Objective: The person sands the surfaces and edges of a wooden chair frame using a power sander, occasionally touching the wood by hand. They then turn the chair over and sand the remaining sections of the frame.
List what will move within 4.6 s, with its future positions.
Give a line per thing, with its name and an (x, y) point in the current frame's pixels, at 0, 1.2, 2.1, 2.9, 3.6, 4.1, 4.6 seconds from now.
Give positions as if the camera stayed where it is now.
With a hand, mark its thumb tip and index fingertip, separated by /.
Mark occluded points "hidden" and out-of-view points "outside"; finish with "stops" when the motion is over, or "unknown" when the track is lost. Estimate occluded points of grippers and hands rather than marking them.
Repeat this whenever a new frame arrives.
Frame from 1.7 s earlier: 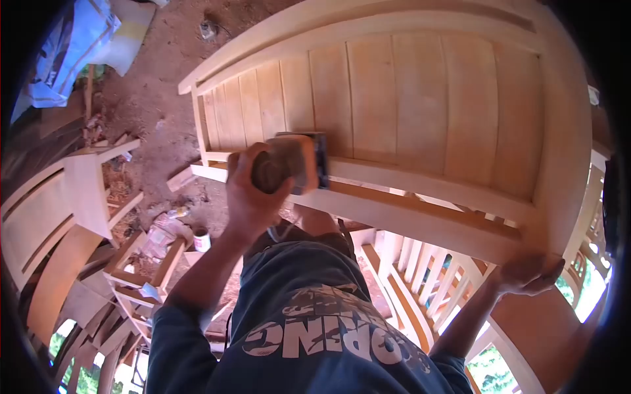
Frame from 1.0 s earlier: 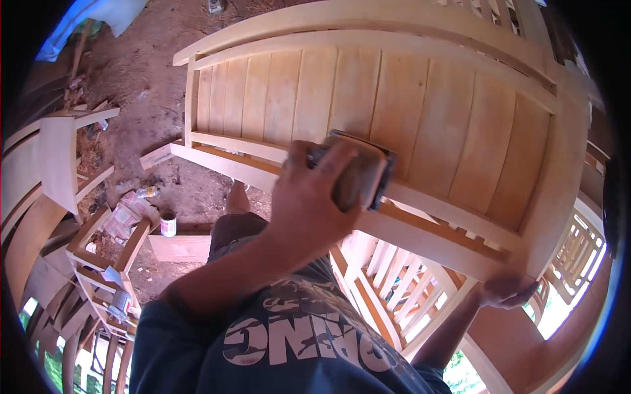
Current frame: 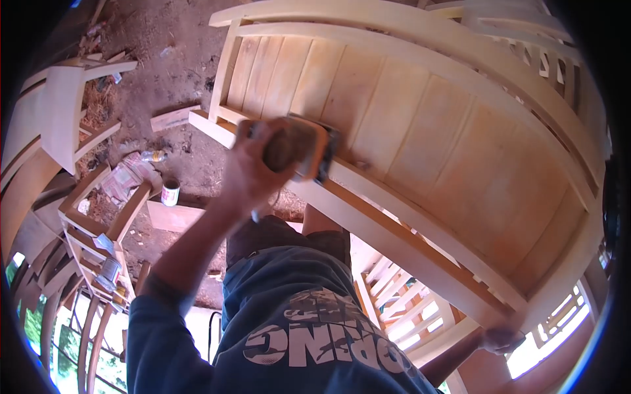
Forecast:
left hand: (290, 162)/(283, 123) (230, 128)/(221, 99) (204, 114)/(198, 90) (196, 112)/(188, 92) (219, 119)/(213, 92) (202, 117)/(193, 97) (235, 133)/(226, 106)
right hand: (515, 330)/(522, 331) (512, 323)/(523, 321) (507, 320)/(520, 317) (511, 318)/(526, 313) (511, 324)/(525, 322) (512, 324)/(523, 326) (513, 327)/(520, 335)

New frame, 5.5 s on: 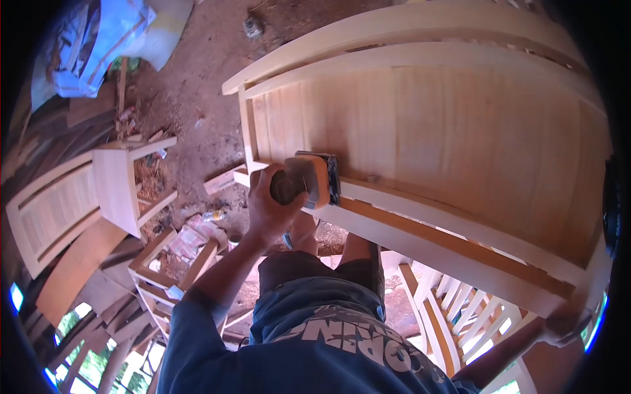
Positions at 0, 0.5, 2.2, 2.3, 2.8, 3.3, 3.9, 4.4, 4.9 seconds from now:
left hand: (301, 196)/(283, 167) (433, 252)/(448, 196) (272, 189)/(262, 159) (258, 182)/(247, 156) (242, 175)/(231, 156) (249, 174)/(239, 151) (264, 180)/(254, 155) (245, 176)/(233, 158) (343, 213)/(332, 175)
right hand: (577, 307)/(586, 311) (572, 325)/(585, 314) unknown

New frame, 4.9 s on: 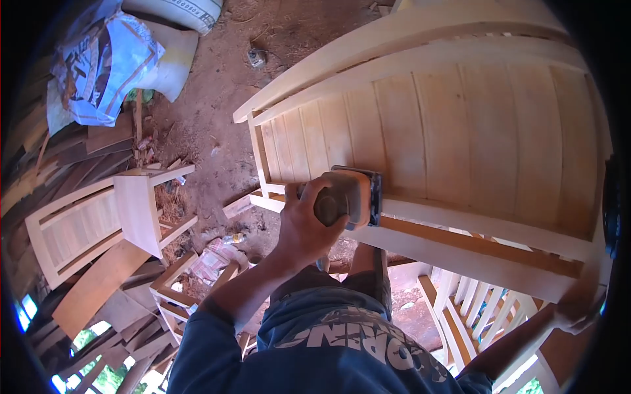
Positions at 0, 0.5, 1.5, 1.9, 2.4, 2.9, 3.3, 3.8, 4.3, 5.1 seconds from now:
left hand: (339, 216)/(324, 182) (326, 213)/(308, 184) unknown

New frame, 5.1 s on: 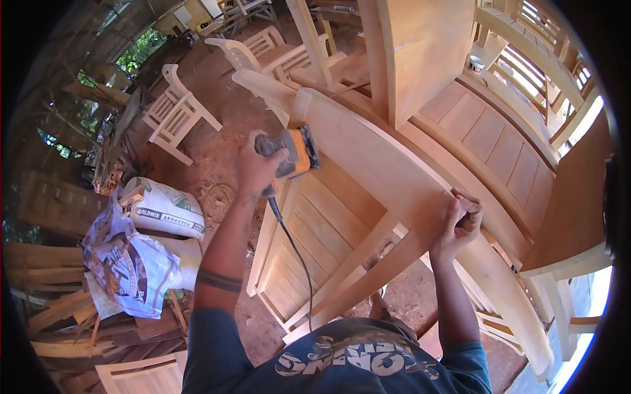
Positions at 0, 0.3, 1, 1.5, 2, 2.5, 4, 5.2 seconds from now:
left hand: (285, 152)/(267, 135) (285, 151)/(269, 136) (337, 173)/(322, 141) (382, 210)/(380, 174) (370, 218)/(371, 185) (370, 212)/(370, 180) (381, 195)/(380, 159) (333, 178)/(317, 144)

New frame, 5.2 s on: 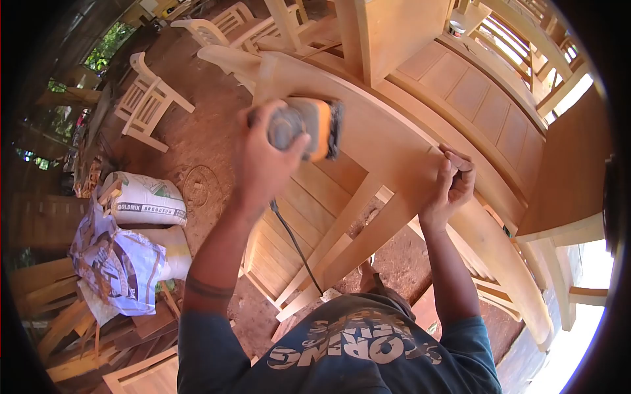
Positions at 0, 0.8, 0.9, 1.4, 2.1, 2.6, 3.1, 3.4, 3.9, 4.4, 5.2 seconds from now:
left hand: (304, 139)/(283, 103) (240, 103)/(221, 85) (244, 119)/(225, 97) (247, 110)/(229, 87) (250, 135)/(235, 110) (243, 90)/(224, 71) (234, 102)/(217, 85) (239, 90)/(222, 73) (240, 98)/(220, 79) (243, 93)/(225, 75) (253, 63)/(235, 42)

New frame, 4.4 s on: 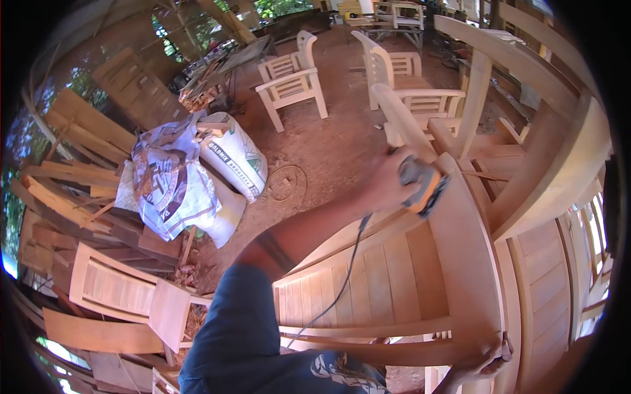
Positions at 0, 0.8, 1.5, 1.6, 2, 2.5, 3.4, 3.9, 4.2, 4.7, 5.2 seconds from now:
left hand: (418, 186)/(413, 156) (443, 170)/(441, 137) (433, 154)/(426, 125) (433, 165)/(429, 133) (449, 153)/(455, 127) (461, 164)/(461, 133) (436, 147)/(431, 121) (412, 178)/(412, 151) (417, 209)/(424, 180) (491, 220)/(503, 190) (515, 269)/(530, 242)
right hand: (500, 348)/(498, 341) (501, 346)/(500, 343) (489, 349)/(501, 342) (466, 363)/(484, 358) (387, 365)/(383, 365) unknown

